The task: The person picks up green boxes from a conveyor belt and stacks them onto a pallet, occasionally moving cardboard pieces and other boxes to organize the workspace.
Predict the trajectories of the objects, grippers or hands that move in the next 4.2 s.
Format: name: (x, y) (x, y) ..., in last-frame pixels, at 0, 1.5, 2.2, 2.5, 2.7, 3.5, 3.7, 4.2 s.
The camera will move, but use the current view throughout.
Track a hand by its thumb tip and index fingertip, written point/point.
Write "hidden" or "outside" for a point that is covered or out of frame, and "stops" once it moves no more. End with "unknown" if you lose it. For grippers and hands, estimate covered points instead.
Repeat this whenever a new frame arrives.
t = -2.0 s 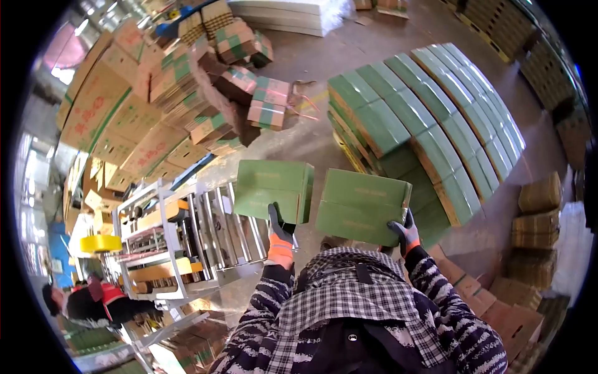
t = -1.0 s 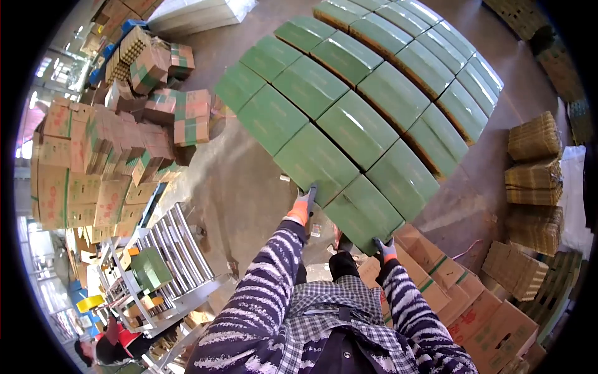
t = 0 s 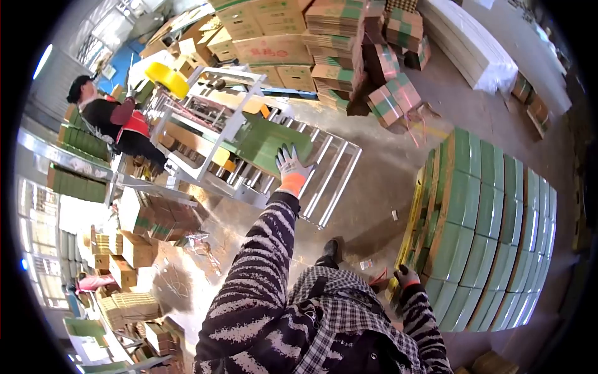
green box: (271, 145) (369, 162) (298, 104) (330, 136) (345, 143) (434, 285) (450, 334) (487, 350)
green box: hidden (265, 199) (244, 189) (255, 204) (258, 203) (326, 234) (388, 248) (500, 284)
green box: hidden (239, 132) (261, 140) (281, 157) (296, 165) (383, 261) (424, 297) (495, 323)
left hand: (315, 166)/(293, 145) (259, 217)/(260, 213) (240, 207)/(238, 206) (244, 218)/(243, 216) (247, 217)/(247, 215) (295, 225)/(305, 226) (361, 233)/(369, 236) (499, 268)/(497, 267)
right hand: (395, 273)/(400, 266) (394, 175)/(398, 155) (313, 96)/(317, 86) (350, 129)/(350, 124) (368, 140)/(367, 133) (437, 305)/(443, 295) (440, 355)/(448, 346) (473, 366)/(474, 360)

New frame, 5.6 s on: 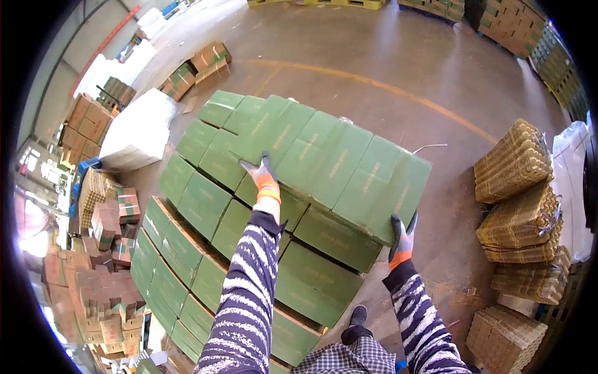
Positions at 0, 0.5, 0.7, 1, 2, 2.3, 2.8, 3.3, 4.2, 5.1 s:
green box: (152, 373) (152, 373) (152, 373) (152, 373) outside outside outside outside (135, 355) outside
green box: hidden hidden hidden outside outside outside outside outside outside (160, 337)
green box: hidden hidden hidden hidden outside outside outside outside outside (191, 366)
left hand: (265, 153)/(240, 161) (267, 175)/(246, 176) (274, 274)/(259, 256) outside outside outside outside outside outside (148, 334)/(152, 326)
right hand: (396, 219)/(410, 206) (411, 209)/(406, 201) (417, 230)/(423, 220) (338, 352)/(350, 338) outside outside outside outside/(128, 365) (126, 350)/(126, 341) outside/(304, 373)

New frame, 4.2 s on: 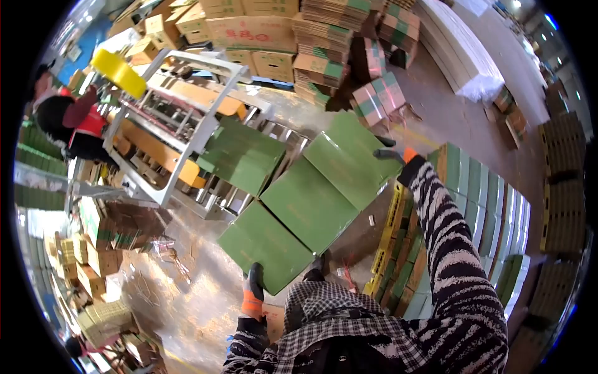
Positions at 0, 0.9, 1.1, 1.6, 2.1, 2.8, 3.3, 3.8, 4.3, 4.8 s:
green box: (353, 159) (475, 329) (483, 332) (489, 318) stops
green box: (265, 246) (489, 277) (508, 283) (510, 262) stops
green box: (309, 204) (488, 311) (499, 313) (502, 294) stops
green box: (241, 154) (241, 154) (241, 154) (241, 154) (241, 154) (357, 228) (415, 259) (431, 229) (345, 122) (341, 149)
green box: hidden hidden hidden hidden (268, 171) (268, 171) (301, 186) (305, 243) (239, 240) (257, 237)
green box: hidden hidden hidden hidden hidden hidden (241, 161) (241, 161) (241, 161) (295, 190)
left hand: (253, 268)/(251, 261) (493, 270)/(490, 264) (516, 276)/(513, 272) (507, 269)/(512, 265) (447, 273)/(445, 260) (353, 268)/(340, 252) (313, 209)/(302, 203) (297, 264)/(278, 254) (239, 264)/(228, 259) (250, 258)/(240, 248)
right hand: (377, 154)/(375, 139) (470, 343)/(470, 340) (474, 346)/(475, 342) (484, 330)/(484, 327) (473, 335)/(475, 337) (403, 268)/(409, 252) (425, 280)/(444, 261) (447, 249)/(463, 225) (369, 127)/(374, 100) (356, 136)/(352, 125)

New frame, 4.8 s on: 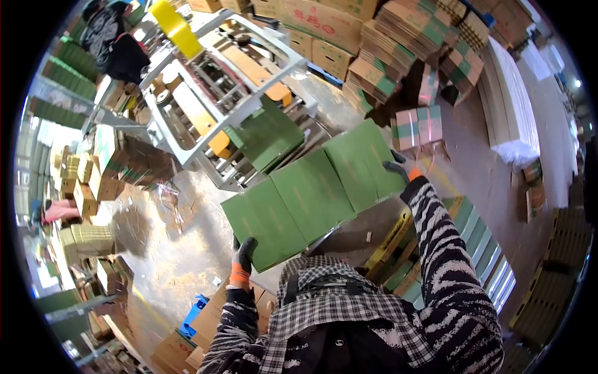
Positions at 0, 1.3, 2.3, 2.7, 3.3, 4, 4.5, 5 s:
green box: (366, 165) (433, 369) hidden hidden hidden hidden hidden hidden
green box: (263, 224) (467, 330) hidden hidden hidden hidden hidden hidden
green box: (313, 194) (448, 350) hidden hidden hidden hidden hidden hidden
green box: (266, 136) hidden (334, 214) (330, 241) (377, 238) (374, 203) (352, 187) (351, 187)
green box: hidden hidden (287, 158) (287, 158) (284, 153) (273, 220) (271, 217) (274, 236)
left hand: (250, 241)/(243, 228) (473, 315)/(471, 312) (363, 201)/(358, 180) (341, 241)/(343, 215) (278, 170)/(287, 172) (260, 238)/(264, 232) (255, 236)/(264, 229) (273, 263)/(272, 249)
right hand: (386, 165)/(386, 152) outside/(407, 371) (446, 298)/(460, 297) (356, 242)/(363, 222) (385, 262)/(411, 243) (384, 234)/(406, 205) (366, 227)/(377, 197) (366, 226)/(378, 195)

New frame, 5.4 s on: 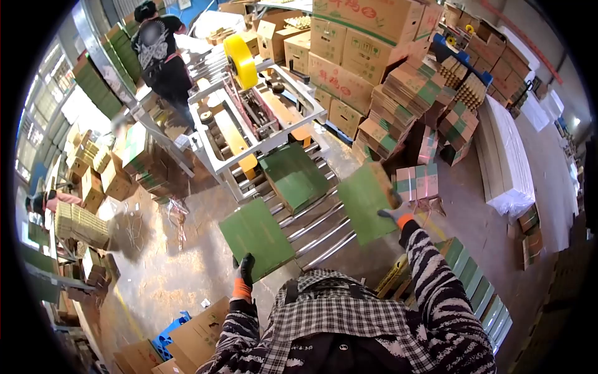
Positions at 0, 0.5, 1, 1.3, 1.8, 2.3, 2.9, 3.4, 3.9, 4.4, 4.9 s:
green box: (368, 201) (344, 159) (378, 259) (409, 346) outside outside hidden hidden hidden hidden hidden
green box: (256, 238) (257, 208) (277, 228) (360, 258) (440, 339) (433, 340) (434, 346) hidden hidden hidden hidden
green box: (293, 176) (297, 166) (348, 230) (428, 325) outside outside hidden hidden hidden hidden hidden
green box: hidden hidden hidden hidden hidden hidden (325, 202) (303, 180) (331, 238) (361, 203) (358, 197)
left hand: (248, 257)/(241, 250) (245, 223)/(244, 219) (259, 229)/(261, 227) (348, 248)/(348, 246) (450, 332)/(450, 328) (444, 337)/(450, 324) (378, 298)/(389, 285) (314, 217)/(308, 191) (305, 267)/(322, 254) (280, 202)/(272, 189) (281, 227)/(277, 219)
right hand: (379, 213)/(392, 191) (358, 163)/(365, 151) (391, 272)/(393, 263) (407, 364)/(410, 357) outside outside outside (400, 287)/(415, 280) (337, 258)/(346, 252) (363, 228)/(385, 208) (358, 227)/(378, 209)

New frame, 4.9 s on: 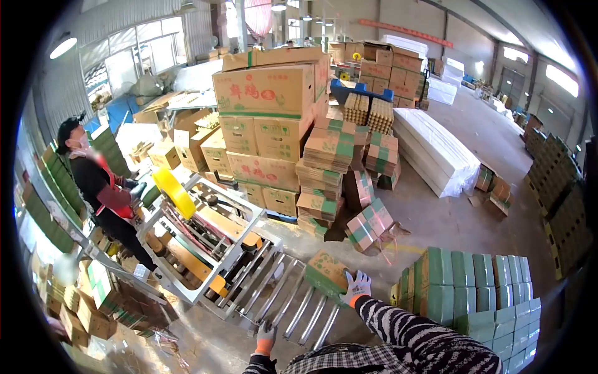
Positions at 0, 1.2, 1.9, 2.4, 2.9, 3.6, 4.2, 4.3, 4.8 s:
green box: (328, 275) (338, 276) (333, 274) (331, 277) (332, 272) (299, 252) (414, 332) (433, 345) outside
green box: hidden (263, 279) (271, 289) (278, 341) (269, 342) (237, 317) (309, 317) (351, 312) (450, 334)
green box: hidden hidden hidden (253, 276) (253, 276) (261, 272) (395, 313) (431, 318) (478, 358)
left hand: (274, 326)/(266, 320) (257, 313)/(251, 312) (269, 305)/(270, 303) (283, 364)/(276, 357) (266, 361)/(252, 359) (235, 335)/(229, 331) (289, 323)/(290, 320) (335, 315)/(334, 309) (448, 324)/(447, 316)
right hand: (341, 296)/(349, 272) (345, 296)/(347, 272) (344, 298)/(348, 272) (344, 294)/(347, 271) (347, 277)/(352, 253) (320, 253)/(319, 242) (420, 349)/(420, 341) (432, 365)/(432, 359) outside

